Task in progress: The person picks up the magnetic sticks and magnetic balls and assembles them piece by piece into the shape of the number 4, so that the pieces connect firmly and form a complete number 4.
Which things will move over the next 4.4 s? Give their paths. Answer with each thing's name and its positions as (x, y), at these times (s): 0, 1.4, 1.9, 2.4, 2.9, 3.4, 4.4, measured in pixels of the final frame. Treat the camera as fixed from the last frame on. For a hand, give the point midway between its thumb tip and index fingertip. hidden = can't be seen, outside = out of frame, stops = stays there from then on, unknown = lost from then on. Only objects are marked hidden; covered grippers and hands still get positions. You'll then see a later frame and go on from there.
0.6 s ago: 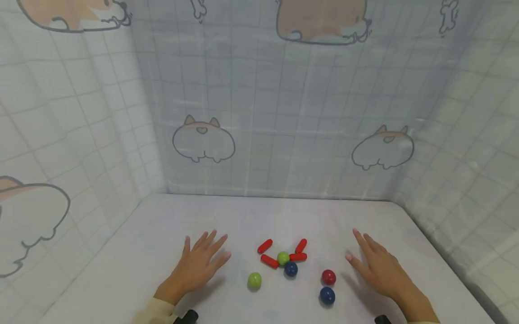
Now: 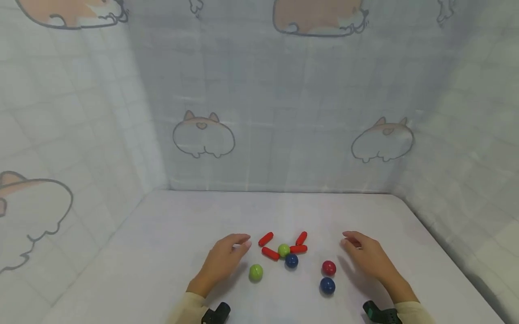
left hand: (242, 242) (252, 261) (254, 264) (257, 268) (255, 270) (255, 276) (256, 264)
right hand: (337, 240) (301, 248) (299, 248) (297, 253) (295, 258) (296, 259) (291, 256)

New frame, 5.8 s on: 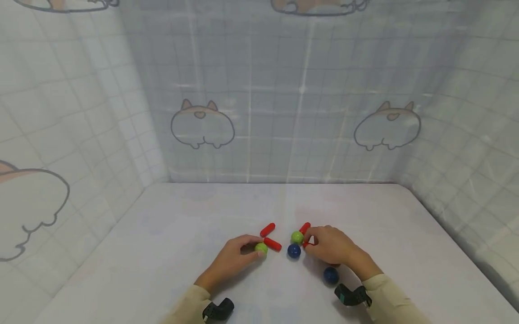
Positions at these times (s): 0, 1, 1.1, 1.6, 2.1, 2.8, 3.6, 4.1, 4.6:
green magnetic ball: (261, 249) (261, 235) (261, 234) (262, 234) stops
red magnetic stick: (307, 241) (306, 234) (306, 233) (300, 230) (291, 232) (280, 241) (278, 246) stops
left hand: (257, 249) (256, 232) (255, 231) (257, 232) stops
right hand: (299, 249) (298, 237) (297, 235) (292, 230) (283, 232) (273, 242) (270, 247) stops

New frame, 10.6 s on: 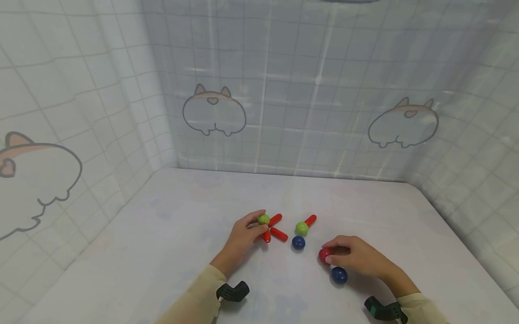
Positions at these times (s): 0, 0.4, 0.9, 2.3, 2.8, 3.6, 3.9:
red magnetic ball: (325, 256) (324, 253) (327, 240) (316, 236) (306, 241) (293, 245) (289, 247)
right hand: (318, 256) (317, 254) (319, 241) (306, 235) (296, 241) (285, 243) (280, 246)

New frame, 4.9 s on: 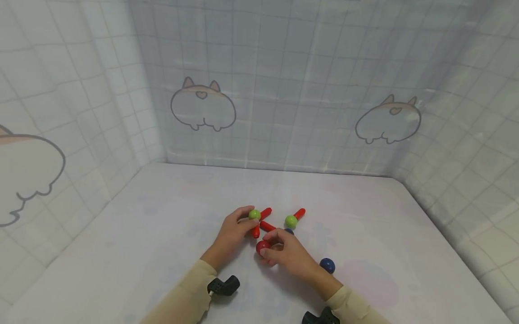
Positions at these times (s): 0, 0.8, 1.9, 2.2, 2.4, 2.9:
left hand: (249, 215) (252, 218) (253, 220) (254, 221) (254, 223) (251, 229)

